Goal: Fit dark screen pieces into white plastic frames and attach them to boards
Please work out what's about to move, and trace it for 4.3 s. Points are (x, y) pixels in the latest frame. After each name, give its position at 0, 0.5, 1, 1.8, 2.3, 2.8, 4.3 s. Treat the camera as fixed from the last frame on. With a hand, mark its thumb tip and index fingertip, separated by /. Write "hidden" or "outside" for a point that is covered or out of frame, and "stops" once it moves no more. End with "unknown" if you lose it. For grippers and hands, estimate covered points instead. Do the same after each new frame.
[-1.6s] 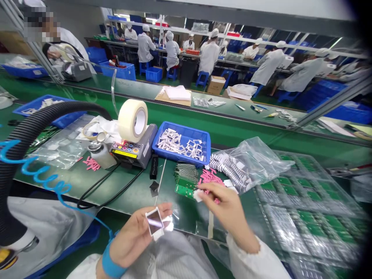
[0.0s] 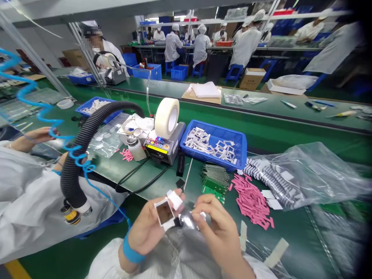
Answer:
white plastic frame with dark screen: (165, 213) (177, 230) (178, 218) (188, 245) (191, 241) (189, 234) (179, 227)
white backing plate: (175, 200) (188, 212) (202, 207) (190, 243) (191, 240) (189, 233) (179, 227)
left hand: (158, 210)/(173, 203) (170, 224)/(187, 225) (171, 212)/(188, 214) (186, 222)/(196, 239) (186, 227)/(199, 234) (185, 221)/(199, 229) (177, 211)/(192, 218)
right hand: (193, 209)/(189, 214) (197, 202)/(188, 211) (207, 209)/(199, 206) (197, 254)/(189, 246) (235, 188)/(236, 191) (235, 186)/(234, 189) (191, 226)/(178, 205)

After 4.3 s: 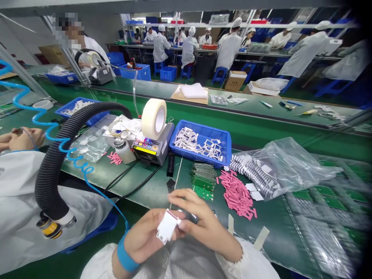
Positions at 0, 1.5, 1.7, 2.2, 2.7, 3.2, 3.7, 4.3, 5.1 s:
white plastic frame with dark screen: (167, 227) (75, 229) (76, 223) (84, 219) (131, 223) (136, 219) stops
left hand: (165, 211)/(181, 217) (68, 230)/(72, 218) (68, 226)/(73, 213) (82, 222)/(84, 209) (129, 221)/(132, 215) (134, 216)/(137, 212) stops
right hand: (178, 225)/(166, 205) (152, 155)/(150, 160) (144, 156)/(144, 165) (182, 207)/(179, 215) (153, 164)/(153, 154) (150, 167)/(151, 148) (146, 165)/(145, 148) (149, 162)/(144, 153) (137, 169)/(123, 169)

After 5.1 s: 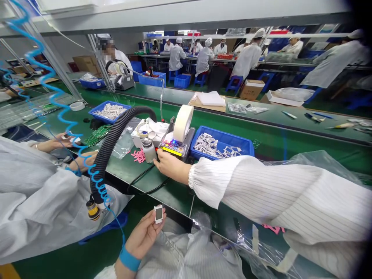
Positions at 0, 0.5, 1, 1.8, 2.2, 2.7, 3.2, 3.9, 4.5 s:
white plastic frame with dark screen: (159, 214) (161, 213) (164, 212) (159, 214) (153, 208) (145, 196) (149, 200) (151, 196) (135, 204)
strip of clear tape: hidden hidden (188, 157) (169, 180) (166, 178) (177, 181) (155, 187) (186, 184) (159, 185)
left hand: (157, 211)/(159, 208) (159, 211)/(160, 207) (161, 210)/(163, 207) (159, 212)/(160, 209) (151, 207)/(153, 201) (142, 197)/(145, 190) (146, 201)/(149, 192) (146, 198)/(150, 190) (130, 205)/(134, 195)
right hand: (163, 168)/(150, 167) (162, 172)/(153, 173) (193, 152)/(188, 143) (183, 175)/(179, 167) (170, 189)/(162, 178) (183, 193)/(174, 180) (167, 198)/(154, 186) (195, 200)/(188, 183) (172, 195)/(159, 185)

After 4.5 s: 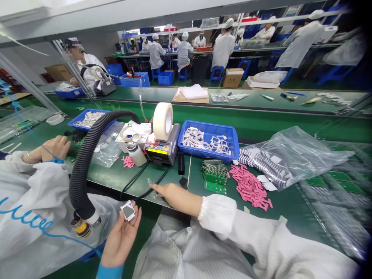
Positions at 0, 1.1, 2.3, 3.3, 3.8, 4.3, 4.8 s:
white plastic frame with dark screen: (128, 211) (131, 210) (159, 208) (140, 213) (148, 205) (144, 203) (146, 196)
strip of clear tape: (152, 187) hidden (231, 214) stops
left hand: (123, 213)/(126, 202) (128, 212)/(131, 200) (155, 208)/(160, 199) (137, 213)/(139, 204) (145, 206)/(146, 197) (140, 204)/(142, 195) (143, 196)/(145, 189)
right hand: (164, 194)/(150, 187) (184, 201)/(185, 201) (255, 244)/(254, 242) (166, 215)/(168, 218) (177, 186)/(178, 190) (169, 163)/(165, 162) (159, 160)/(161, 165)

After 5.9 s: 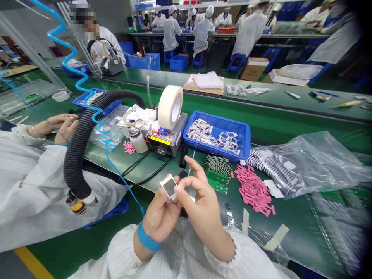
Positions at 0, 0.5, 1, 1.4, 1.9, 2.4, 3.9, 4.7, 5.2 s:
white plastic frame with dark screen: (169, 187) (170, 188) (160, 177) (195, 218) (186, 202) (194, 207) hidden hidden hidden
white backing plate: hidden hidden hidden (195, 218) (186, 202) (194, 206) hidden hidden hidden
green circuit board: (217, 185) (217, 185) (217, 185) (217, 185) (217, 185) (205, 211) (216, 170) (255, 145) (273, 134)
left hand: (165, 187)/(170, 178) (167, 184)/(170, 178) (165, 181)/(170, 177) (194, 217)/(197, 205) (183, 193)/(187, 191) (195, 194)/(204, 200) (193, 190)/(194, 178) (170, 192)/(171, 188) (163, 196)/(164, 192)
right hand: (177, 186)/(177, 194) (178, 181)/(179, 188) (164, 204)/(162, 180) (200, 220)/(194, 218) (228, 190)/(225, 188) (214, 189)/(207, 197) (225, 174)/(225, 171) (238, 133)/(238, 133) (221, 141)/(224, 141)

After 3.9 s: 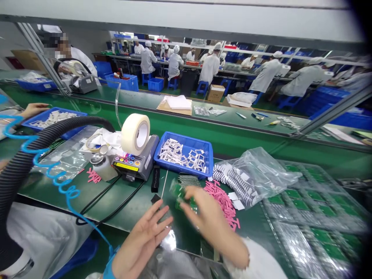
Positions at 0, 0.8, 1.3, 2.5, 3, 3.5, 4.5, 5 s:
green circuit board: (179, 194) (212, 163) (226, 151) hidden hidden hidden hidden hidden
bunch of white plastic frames: hidden (196, 159) (191, 159) (166, 180) stops
empty white plastic frame: hidden hidden hidden hidden (168, 172) (168, 177) (124, 247) (77, 251)
left hand: (156, 221)/(160, 205) (138, 225)/(139, 219) (128, 232)/(130, 226) outside/(106, 266) unknown
right hand: (187, 197)/(187, 194) (201, 151)/(202, 150) (189, 159)/(192, 159) (169, 178)/(166, 177) (167, 174)/(170, 176) (168, 181)/(169, 190) (161, 208)/(162, 200) (156, 197)/(158, 191)

